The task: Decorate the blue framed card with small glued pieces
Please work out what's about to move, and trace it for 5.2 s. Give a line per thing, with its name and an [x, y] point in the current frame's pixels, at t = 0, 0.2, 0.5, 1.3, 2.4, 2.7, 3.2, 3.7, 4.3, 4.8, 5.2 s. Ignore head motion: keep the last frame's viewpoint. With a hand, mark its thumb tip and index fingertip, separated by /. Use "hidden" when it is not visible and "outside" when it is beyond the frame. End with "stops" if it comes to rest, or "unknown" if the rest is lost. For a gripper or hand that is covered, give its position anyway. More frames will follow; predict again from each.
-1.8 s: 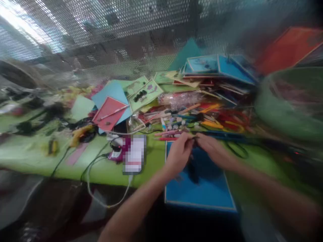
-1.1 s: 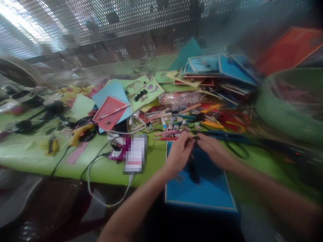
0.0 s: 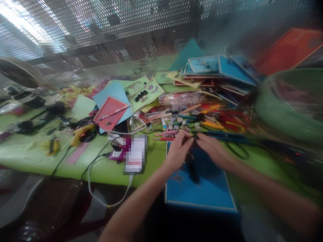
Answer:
right hand: [196, 140]/[199, 147] [196, 140]/[200, 147] [198, 140]/[201, 147] [198, 136]/[197, 138] [195, 139]/[202, 146] [196, 141]/[202, 147] [195, 139]/[200, 147] [197, 139]/[200, 147] stops

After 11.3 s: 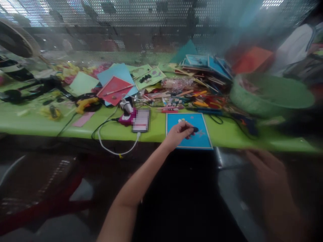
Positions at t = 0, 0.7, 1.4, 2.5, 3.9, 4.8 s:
small dark pebble: [195, 129] [198, 134] [192, 138] [191, 133] [192, 139] [191, 134]
left hand: [196, 129]/[192, 130] [187, 129]/[191, 130] [174, 128]/[177, 128] [182, 128]/[188, 127] [179, 124]/[185, 123] [180, 134]/[182, 134]
right hand: [238, 149]/[234, 149] [201, 136]/[200, 135] [198, 142]/[192, 140] [190, 132]/[191, 132] [194, 136]/[197, 136] [192, 133]/[193, 132]

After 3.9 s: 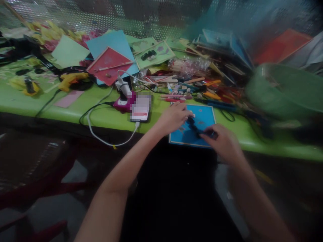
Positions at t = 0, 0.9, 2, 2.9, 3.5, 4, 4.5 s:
small dark pebble: [199, 135] [199, 130] [201, 127] [207, 129] [214, 134] [210, 133] [203, 132]
left hand: [186, 117]/[192, 116] [186, 129]/[188, 129] [202, 125]/[197, 124] [203, 129]/[199, 127] [215, 137]/[208, 132] [208, 136]/[204, 129] [200, 135]/[199, 131]
right hand: [201, 132]/[205, 133] [200, 129]/[200, 128] [201, 127]/[199, 127] [256, 131]/[248, 142] [213, 133]/[213, 138] [233, 132]/[230, 141] [204, 136]/[204, 133]

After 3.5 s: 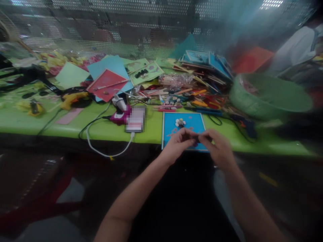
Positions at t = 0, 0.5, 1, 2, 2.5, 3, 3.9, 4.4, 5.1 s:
small dark pebble: [197, 138] [194, 137] [191, 138] [185, 134] [188, 138] stops
left hand: [199, 140]/[195, 137] [194, 140]/[191, 134] [189, 140]/[188, 136] [166, 132]/[166, 131] [171, 135]/[172, 133] [181, 135]/[183, 132] [176, 130]/[177, 129] [168, 116]/[167, 120] [167, 117]/[165, 123]
right hand: [199, 137]/[201, 142] [217, 134]/[217, 144] [192, 140]/[193, 137] [185, 136]/[188, 136] [190, 140]/[192, 137] [191, 140]/[190, 139] [191, 140]/[191, 137] [199, 105]/[197, 107] [180, 99]/[175, 99]

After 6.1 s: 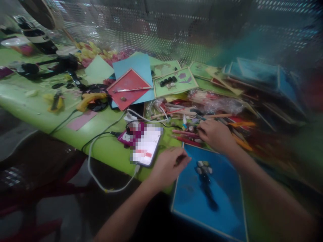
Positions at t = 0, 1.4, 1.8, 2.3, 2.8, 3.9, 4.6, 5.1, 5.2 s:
small pale grey pebble: [198, 128] [186, 143] [187, 143] [190, 143] [191, 145] [191, 144] [192, 145] [190, 143] [191, 142]
left hand: [189, 158]/[185, 162] [188, 148]/[189, 141] [188, 149]/[191, 140] [187, 149]/[193, 139] [187, 153]/[194, 142] [187, 154]/[193, 143] [188, 153]/[193, 142] [189, 147]/[192, 141] [189, 147]/[192, 141]
right hand: [200, 130]/[198, 131] [193, 147]/[189, 147] [190, 146]/[189, 137] [190, 146]/[191, 144] [190, 147]/[195, 151] [192, 146]/[191, 150] [193, 146]/[194, 151] [192, 147]/[193, 147] [192, 146]/[193, 146]

